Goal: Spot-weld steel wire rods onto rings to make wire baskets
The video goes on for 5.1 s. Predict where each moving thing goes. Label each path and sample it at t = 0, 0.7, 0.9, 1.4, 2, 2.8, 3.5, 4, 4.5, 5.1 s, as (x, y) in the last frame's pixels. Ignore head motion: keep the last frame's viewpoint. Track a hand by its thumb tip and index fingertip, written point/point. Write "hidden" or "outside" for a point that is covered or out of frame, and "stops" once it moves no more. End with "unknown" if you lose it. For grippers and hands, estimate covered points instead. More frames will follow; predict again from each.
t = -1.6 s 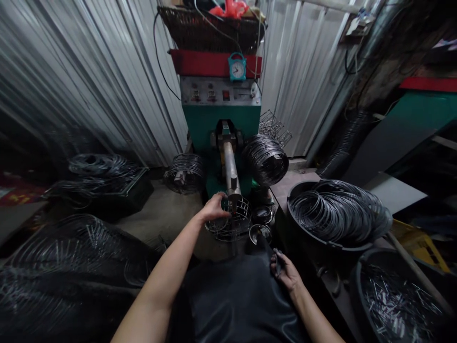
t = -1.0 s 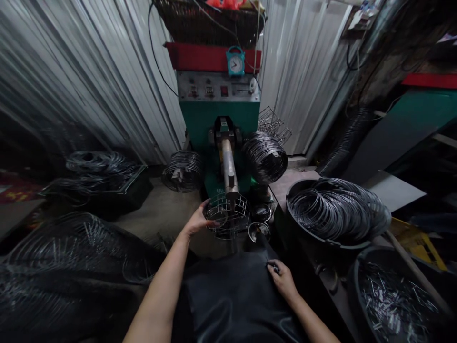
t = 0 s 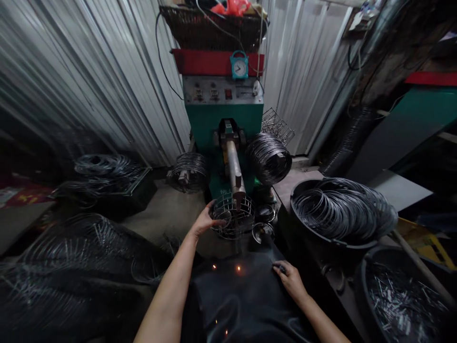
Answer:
round wire basket: (231, 216) (238, 247) (238, 246) (238, 243) (236, 232) (235, 221) (230, 215) (231, 218) (238, 244) (237, 239)
bunch of short steel rods: (281, 269) (247, 247) (249, 249) (248, 247) (246, 228) (267, 237) (286, 254) (285, 251) (258, 251) (248, 245)
left hand: (224, 224)/(218, 200) (236, 256)/(233, 229) (236, 258)/(232, 236) (236, 254)/(232, 234) (235, 235)/(232, 217) (235, 222)/(230, 206) (229, 222)/(212, 202) (223, 228)/(211, 215) (235, 253)/(218, 227) (234, 249)/(228, 228)
right hand: (275, 266)/(272, 265) (245, 249)/(239, 245) (245, 255)/(238, 251) (243, 252)/(237, 249) (240, 233)/(236, 231) (260, 236)/(259, 235) (283, 244)/(284, 242) (278, 250)/(277, 248) (256, 260)/(251, 249) (243, 250)/(236, 244)

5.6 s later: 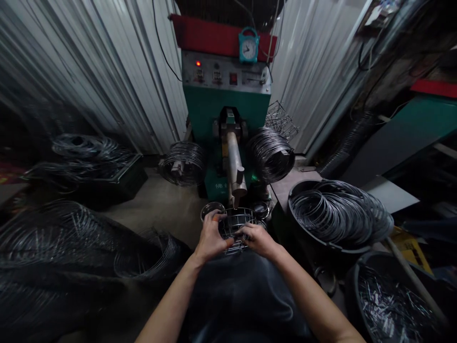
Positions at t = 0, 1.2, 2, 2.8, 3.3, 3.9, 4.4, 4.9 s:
round wire basket: (236, 229) (234, 220) (231, 217) (228, 213) (227, 234) (237, 238) (236, 242) (234, 242)
bunch of short steel rods: (244, 234) (261, 224) (278, 244) (280, 251) (280, 259) (266, 249) (250, 245) (247, 249)
left hand: (230, 236)/(226, 216) (231, 219)/(225, 203) unknown
right hand: (241, 238)/(233, 235) (251, 223)/(252, 215) (278, 233)/(278, 235) (279, 243)/(279, 241) (280, 248)/(281, 246) (263, 257)/(260, 249) (244, 247)/(238, 246) (241, 255)/(236, 248)

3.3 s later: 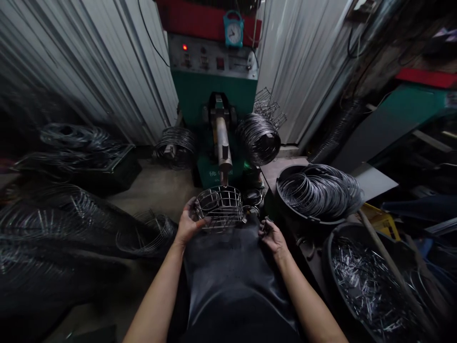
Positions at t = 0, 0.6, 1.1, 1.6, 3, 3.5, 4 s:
round wire basket: (218, 208) (227, 209) (225, 212) (224, 212) (222, 206) (222, 204) (222, 197)
bunch of short steel rods: (265, 229) (251, 217) (238, 214) (235, 218) (232, 205) (231, 201) (232, 192)
left hand: (210, 216)/(197, 197) (224, 221)/(217, 202) (223, 222)/(218, 203) (222, 222)/(216, 202) (218, 209)/(216, 192) (221, 201)/(217, 187) (222, 196)/(216, 183)
right hand: (265, 220)/(266, 219) (249, 224)/(247, 218) (233, 216)/(227, 215) (230, 222)/(225, 217) (230, 208)/(224, 207) (228, 200)/(224, 200) (230, 196)/(224, 193)

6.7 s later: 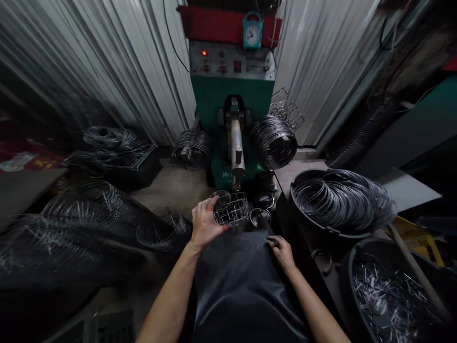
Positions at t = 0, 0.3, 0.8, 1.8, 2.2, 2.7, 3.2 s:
round wire basket: (230, 209) (236, 218) (237, 224) (236, 218) (233, 209) (232, 210) (234, 201)
bunch of short steel rods: (273, 242) (257, 224) (249, 226) (244, 220) (242, 209) (241, 205) (242, 199)
left hand: (228, 223)/(218, 197) (233, 228)/(229, 202) (234, 233)/(231, 204) (231, 223)/(230, 212) (230, 211)/(229, 200) (232, 209)/(230, 197) (234, 202)/(230, 192)
right hand: (269, 240)/(266, 238) (258, 227)/(250, 225) (244, 227)/(240, 226) (245, 225)/(234, 221) (243, 213)/(233, 209) (243, 208)/(234, 205) (241, 202)/(235, 196)

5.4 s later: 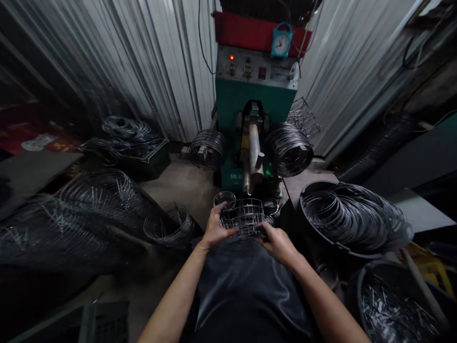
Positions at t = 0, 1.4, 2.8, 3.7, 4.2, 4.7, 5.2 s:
round wire basket: (243, 219) (247, 212) (248, 206) (246, 207) (246, 208) (243, 212) (157, 241)
wire grid frame: hidden hidden hidden hidden hidden (252, 200) (244, 213)
bunch of short steel rods: (264, 233) (254, 216) (269, 241) (265, 191) (263, 187) (266, 186) (261, 207)
left hand: (236, 228)/(226, 202) (242, 214)/(242, 191) (245, 204)/(241, 183) (245, 186)/(241, 192) (245, 183)/(240, 188) (225, 210)/(226, 209) (160, 216)/(165, 217)
right hand: (259, 239)/(254, 228) (254, 218)/(245, 214) (263, 238)/(261, 239) (257, 189)/(255, 191) (253, 186)/(255, 191) (258, 184)/(262, 191) (253, 203)/(257, 210)

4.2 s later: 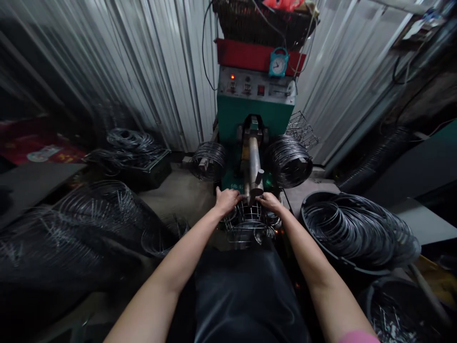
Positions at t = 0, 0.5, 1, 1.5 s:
round wire basket: (246, 221) (243, 225) (153, 258) (161, 242)
wire grid frame: hidden (252, 213) (244, 227) (236, 255)
bunch of short steel rods: (263, 199) (266, 199) (262, 221) (261, 246)
left hand: (245, 195)/(240, 200) (225, 224)/(226, 222) (158, 231)/(163, 233) (167, 246)/(172, 248)
right hand: (253, 199)/(255, 203) (259, 197)/(262, 204) (253, 217)/(258, 224) (252, 248)/(257, 254)

